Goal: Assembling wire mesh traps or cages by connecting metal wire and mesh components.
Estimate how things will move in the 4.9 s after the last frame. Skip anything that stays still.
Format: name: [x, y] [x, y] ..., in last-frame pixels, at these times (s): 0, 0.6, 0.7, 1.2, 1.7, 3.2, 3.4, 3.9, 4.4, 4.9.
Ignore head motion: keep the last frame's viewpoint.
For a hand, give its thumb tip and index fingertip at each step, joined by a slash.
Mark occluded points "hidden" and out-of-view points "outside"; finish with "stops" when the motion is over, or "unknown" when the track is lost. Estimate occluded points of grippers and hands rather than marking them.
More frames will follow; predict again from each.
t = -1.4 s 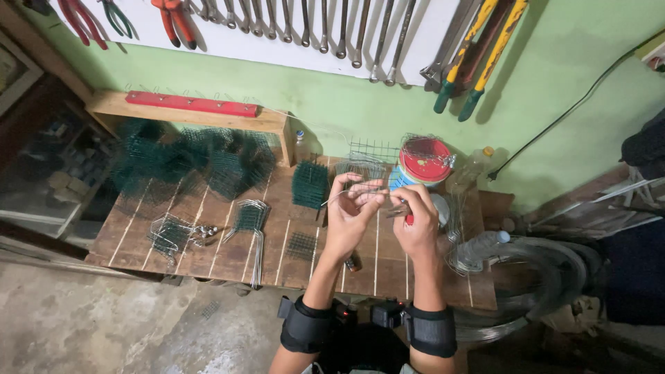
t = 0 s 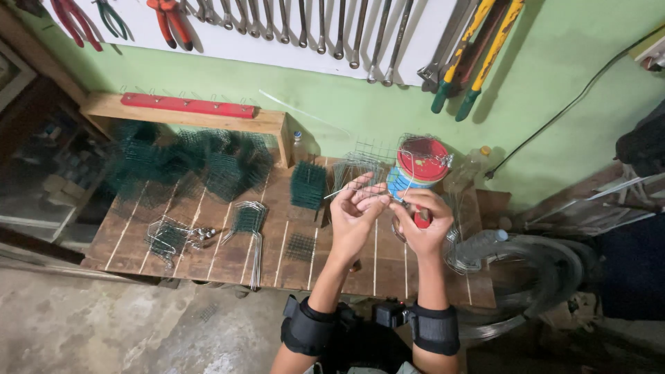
red-handled pliers: [419, 216] [422, 217] [421, 217] [418, 217] [426, 212] [407, 216] [406, 216] [407, 219] stops
left hand: [384, 201]/[372, 175] [379, 204]/[368, 178] [378, 204]/[366, 179] [376, 205]/[363, 179] [379, 204]/[364, 178] [375, 199]/[360, 174] [377, 199]/[363, 175] [378, 202]/[366, 177] [378, 203]/[371, 187] [376, 205]/[369, 200]
right hand: [392, 205]/[406, 197] [395, 208]/[408, 200] [396, 206]/[409, 202] [393, 204]/[411, 207] [400, 205]/[418, 201] [387, 202]/[393, 195] [391, 204]/[393, 196] [390, 204]/[394, 199] [387, 208]/[392, 202] [385, 211]/[390, 205]

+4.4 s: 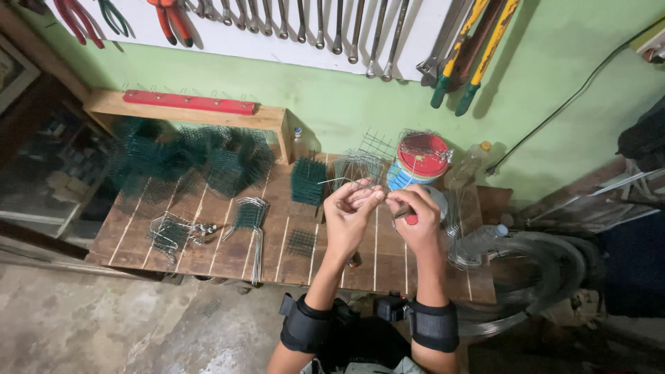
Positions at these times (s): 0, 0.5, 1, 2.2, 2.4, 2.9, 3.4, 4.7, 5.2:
bent metal wire frame: [351, 181] [352, 186] [354, 190] [352, 167] [345, 165] [311, 154] [296, 156] [246, 140] [250, 142]
square wire mesh piece: [374, 157] [371, 164] [371, 169] [363, 177] [357, 175] [323, 176] [299, 179] [250, 162] [253, 164]
red-handled pliers: [406, 214] [406, 215] [417, 219] [416, 199] [403, 194] [365, 193] [337, 206] [280, 189] [280, 187]
left hand: [379, 195]/[373, 180] [377, 197]/[370, 192] [381, 202]/[375, 193] [376, 204]/[367, 198] [365, 204]/[356, 199] [324, 191]/[315, 193] [305, 193]/[299, 191] [257, 181]/[247, 177] [252, 175]/[249, 175]
right hand: [388, 200]/[393, 193] [386, 204]/[391, 197] [390, 209]/[400, 202] [387, 200]/[404, 192] [377, 199]/[391, 190] [363, 194]/[362, 186] [319, 204]/[337, 194] [270, 184]/[282, 187] [265, 184]/[278, 171]

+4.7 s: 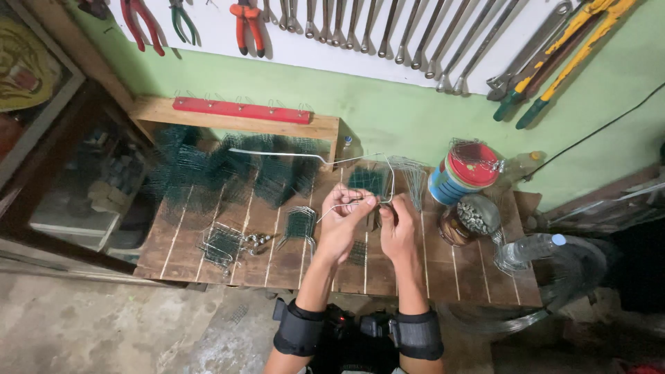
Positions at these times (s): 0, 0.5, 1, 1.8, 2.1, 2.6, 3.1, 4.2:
square wire mesh piece: [363, 182] [362, 183] [359, 181] [349, 188] [353, 191] [354, 191] [353, 184] [356, 188]
left hand: [372, 203]/[359, 197] [362, 195]/[355, 194] [367, 201]/[357, 198] [358, 207]/[347, 201] [359, 209]/[350, 204] [359, 210]/[351, 203] [363, 206]/[353, 199] [363, 204]/[356, 202]
right hand: [382, 205]/[387, 207] [377, 205]/[386, 190] [377, 211]/[384, 204] [365, 219]/[382, 200] [364, 219]/[379, 199] [365, 219]/[382, 206] [371, 212]/[382, 213] [372, 218]/[384, 211]

